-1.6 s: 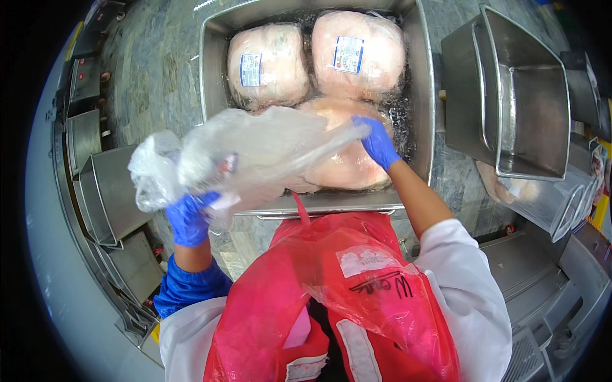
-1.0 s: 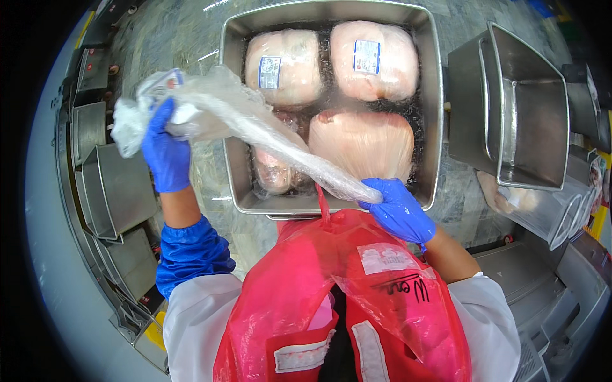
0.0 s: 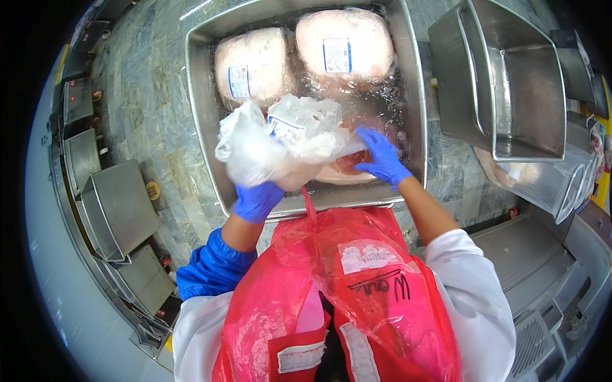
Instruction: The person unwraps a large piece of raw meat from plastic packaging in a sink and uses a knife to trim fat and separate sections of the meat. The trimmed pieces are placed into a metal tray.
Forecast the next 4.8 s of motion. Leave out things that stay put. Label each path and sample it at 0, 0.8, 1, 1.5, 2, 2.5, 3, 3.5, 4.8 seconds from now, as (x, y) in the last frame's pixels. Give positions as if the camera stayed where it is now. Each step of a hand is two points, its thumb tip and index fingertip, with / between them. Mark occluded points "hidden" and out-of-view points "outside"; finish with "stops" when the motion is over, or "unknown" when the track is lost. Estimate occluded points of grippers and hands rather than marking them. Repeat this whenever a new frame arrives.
crumpled clear plastic wrapping: (279, 141) (278, 158) (292, 165) (289, 193) (290, 201) (283, 190) (310, 178) (321, 188) (304, 193)
large raw red and white meat piece: (359, 148) (343, 137) (343, 137) (338, 136) (336, 133) (336, 133) (339, 127) (344, 133) (340, 142)
left hand: (257, 145)/(260, 126) (284, 167)/(280, 143) (297, 179)/(297, 159) (296, 221)/(298, 199) (299, 233)/(300, 213) (282, 216)/(284, 195) (323, 181)/(326, 167) (327, 208)/(328, 198) (305, 196)/(302, 185)
right hand: (361, 157)/(360, 134) (259, 191)/(263, 189) (237, 196)/(234, 197) (320, 150)/(302, 127) (295, 153)/(285, 147) (296, 142)/(295, 142) (318, 169)/(328, 181) (333, 144)/(318, 130) (339, 185)/(344, 184)

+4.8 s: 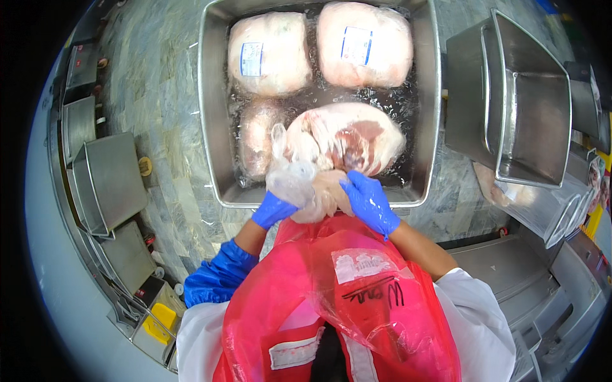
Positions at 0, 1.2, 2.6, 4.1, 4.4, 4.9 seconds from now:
crumpled clear plastic wrapping: (306, 186) (347, 100) (342, 102) (219, 129) (218, 133) (226, 128)
large raw red and white meat piece: (346, 138) (348, 147) (346, 145) (286, 128) (289, 126) (293, 124)
left hand: (305, 190)/(304, 178) (340, 93)/(352, 72) (305, 141)/(306, 129) (217, 162)/(216, 151) (242, 173)/(239, 159) (239, 164)/(238, 170)
right hand: (344, 182)/(349, 182) (325, 141)/(325, 128) (374, 129)/(370, 113) (230, 143)/(229, 130) (230, 162)/(224, 146) (234, 117)/(237, 115)

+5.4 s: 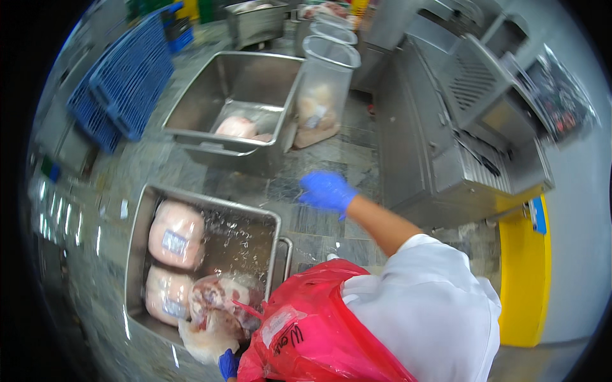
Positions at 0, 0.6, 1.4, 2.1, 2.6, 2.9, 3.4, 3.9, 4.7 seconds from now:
black-handled knife: (481, 159) (460, 161) (432, 163) (171, 319) (148, 312) (144, 314) (146, 318) (141, 317) (167, 288)
left hand: (229, 329)/(230, 330) (283, 281)/(274, 279) (286, 297)/(278, 292) (221, 313)/(213, 309) (232, 313)/(227, 313) (229, 314)/(228, 316) (231, 316)/(232, 316) (229, 317)/(229, 315) (231, 321)/(233, 322)
right hand: (308, 199)/(311, 187) (490, 177)/(488, 166) (463, 170)/(454, 157) (247, 266)/(220, 266) (213, 263)/(197, 271) (207, 267)/(195, 274) (228, 273)/(210, 277) (211, 275)/(197, 282) (209, 243)/(201, 247)

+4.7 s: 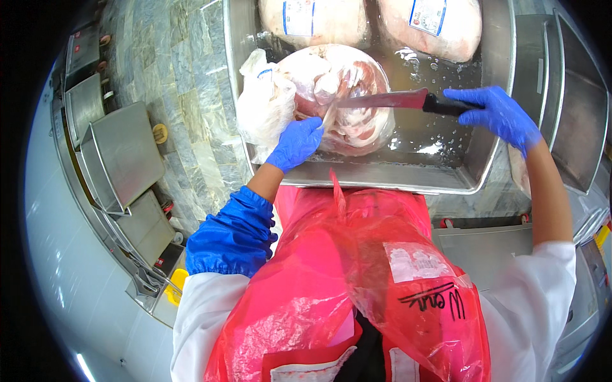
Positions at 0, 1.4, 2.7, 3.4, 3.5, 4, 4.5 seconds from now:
crumpled clear plastic wrapping: (265, 105) (270, 111) (268, 119) stops
black-handled knife: (413, 100) (446, 102) (318, 49) (319, 47) (318, 47) (310, 45) (298, 35)
left hand: (321, 130)/(318, 129) (324, 139)/(321, 137) (323, 151)/(322, 149) (317, 156)/(313, 145) (318, 153)/(314, 140) (331, 126)/(335, 123) (335, 123)/(340, 121)
right hand: (465, 120)/(451, 94) (479, 145)/(477, 117) (339, 86)/(318, 74) (343, 85)/(319, 74) (342, 85)/(318, 74) (343, 82)/(324, 71) (320, 79)/(309, 71)

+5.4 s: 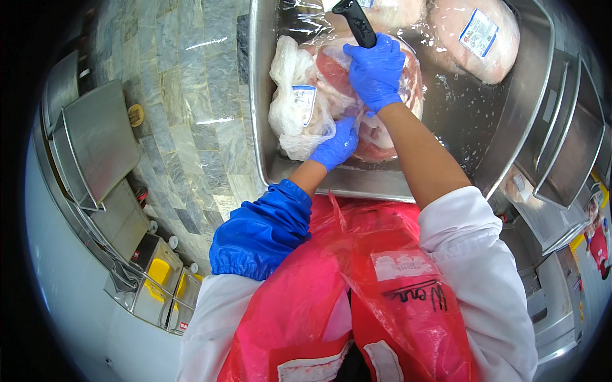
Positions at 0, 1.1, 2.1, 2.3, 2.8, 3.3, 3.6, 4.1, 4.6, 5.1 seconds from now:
crumpled clear plastic wrapping: (300, 105) (327, 119) (355, 219) (355, 219) (355, 219) (326, 130) (321, 115) (369, 138) (495, 174) (533, 216)
large raw red and white meat piece: (366, 97) (385, 104) (385, 104) (385, 104) (385, 104) (385, 104) (385, 104) (382, 98) (429, 102) (469, 124)
black-handled knife: (347, 8) (513, 145) (444, 325) (445, 315) (437, 321) hidden hidden hidden hidden hidden
left hand: (355, 127)/(354, 125) (334, 135)/(334, 106) (349, 160)/(364, 141) (338, 192)/(350, 168) (310, 204)/(315, 188) (326, 146)/(327, 122) (322, 135)/(320, 130) (333, 151)/(342, 139) (423, 140)/(434, 130) (444, 161)/(461, 134)
right hand: (357, 55)/(349, 50) (485, 193)/(490, 177) (425, 335)/(438, 335) (434, 324)/(442, 323) (426, 332)/(431, 332) (449, 296)/(461, 295) (382, 193)/(390, 174) (309, 152)/(329, 126) (414, 159)/(410, 143) (444, 178)/(439, 163)

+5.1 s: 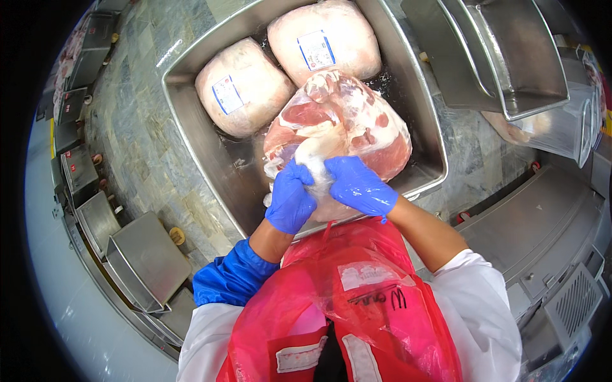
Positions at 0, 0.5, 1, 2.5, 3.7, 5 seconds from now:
crumpled clear plastic wrapping: (316, 167) (287, 189) (293, 197) (310, 200) (317, 205) (297, 189)
large raw red and white meat piece: (339, 129) (321, 142) (322, 141) (325, 138) stops
deep steel cart with handle: (492, 55) (492, 55) (492, 55) (505, 49) (477, 59) (465, 46)
left hand: (311, 176)/(319, 146) (274, 196)/(283, 169) (280, 188)/(285, 170) (293, 191)/(292, 189) (317, 202)/(306, 183) (287, 212)/(274, 186)
right hand: (335, 185)/(328, 177) (296, 204)/(294, 202) (296, 199)/(296, 198) (463, 78)/(471, 72) (464, 144)/(461, 133) (323, 171)/(320, 169)

